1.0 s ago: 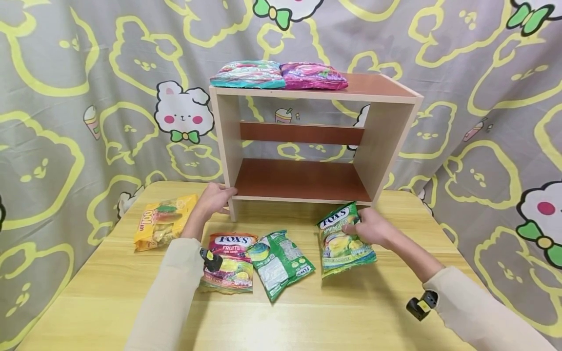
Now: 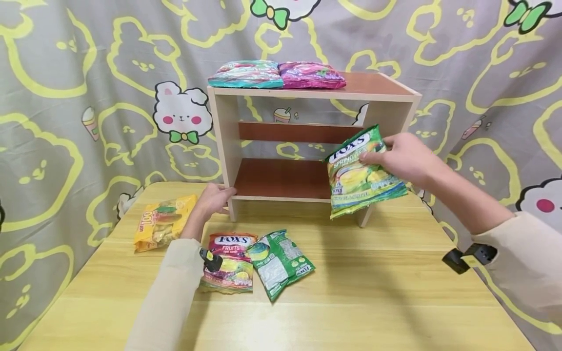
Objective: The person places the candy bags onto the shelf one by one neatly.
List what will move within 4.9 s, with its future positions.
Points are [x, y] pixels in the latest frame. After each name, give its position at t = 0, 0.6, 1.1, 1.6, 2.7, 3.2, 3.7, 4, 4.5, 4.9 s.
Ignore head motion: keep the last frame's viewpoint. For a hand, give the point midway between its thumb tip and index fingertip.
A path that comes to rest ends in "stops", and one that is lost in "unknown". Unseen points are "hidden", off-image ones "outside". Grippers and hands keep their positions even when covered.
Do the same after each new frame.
green and yellow Fox's Spring Tea candy bag: [363, 173] [393, 119] [398, 100] [403, 81] [391, 82] [388, 80] [381, 78] [377, 78] stops
right hand: [367, 158] [400, 99] unknown

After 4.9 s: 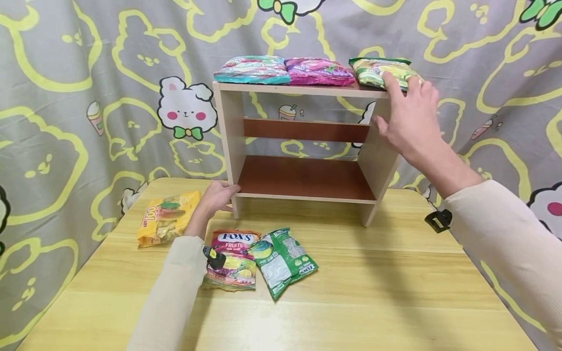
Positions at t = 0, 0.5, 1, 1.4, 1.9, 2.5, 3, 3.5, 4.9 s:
right hand: [381, 92] [384, 89] [381, 83] [380, 83] [380, 84] [379, 88] [398, 78] [427, 98] [379, 192]

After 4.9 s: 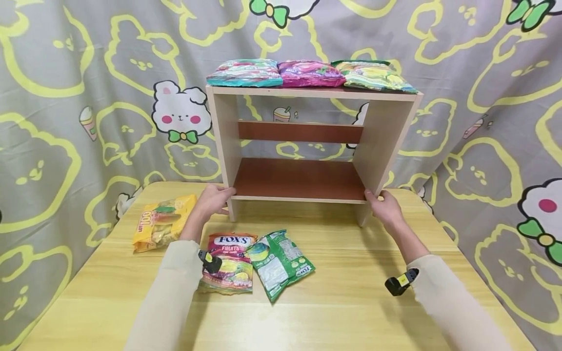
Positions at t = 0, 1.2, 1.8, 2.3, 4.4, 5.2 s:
yellow mango candy bag: [162, 223] [162, 223] [162, 223] [162, 223] [172, 219] [174, 218]
left hand: [234, 194] [234, 196] [235, 193] [235, 193] [171, 199] [174, 215]

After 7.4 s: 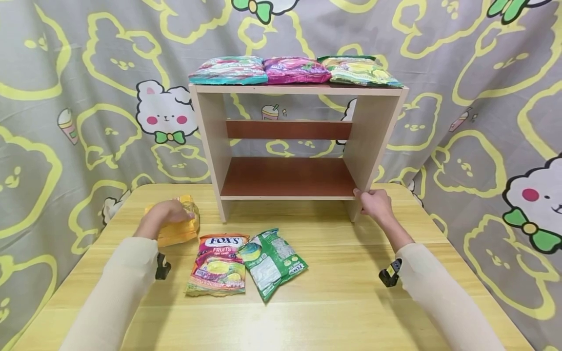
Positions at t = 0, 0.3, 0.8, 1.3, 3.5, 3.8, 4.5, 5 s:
left hand: [183, 216] [185, 219] [186, 217] [183, 216] [154, 218] [157, 220] unknown

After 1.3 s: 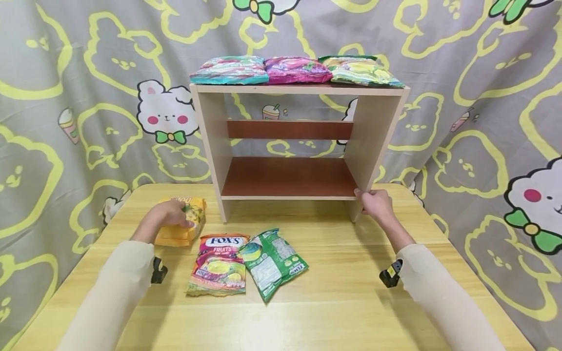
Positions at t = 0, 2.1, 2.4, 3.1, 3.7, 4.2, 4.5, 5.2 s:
yellow mango candy bag: [179, 221] [174, 222] [175, 222] [178, 220] [181, 219] [183, 217] [186, 214] [184, 211]
left hand: [184, 215] [154, 218] [158, 220] unknown

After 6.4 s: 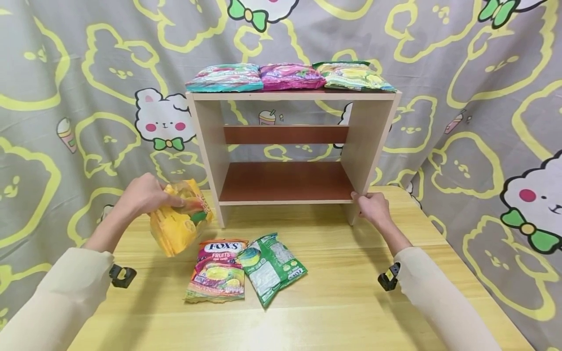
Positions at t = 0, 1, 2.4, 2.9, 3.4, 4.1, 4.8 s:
yellow mango candy bag: [180, 215] [191, 230] [277, 184] [281, 183] [290, 182] stops
left hand: [170, 207] [190, 216] [266, 175] [267, 175] [281, 180] [279, 186] [282, 188]

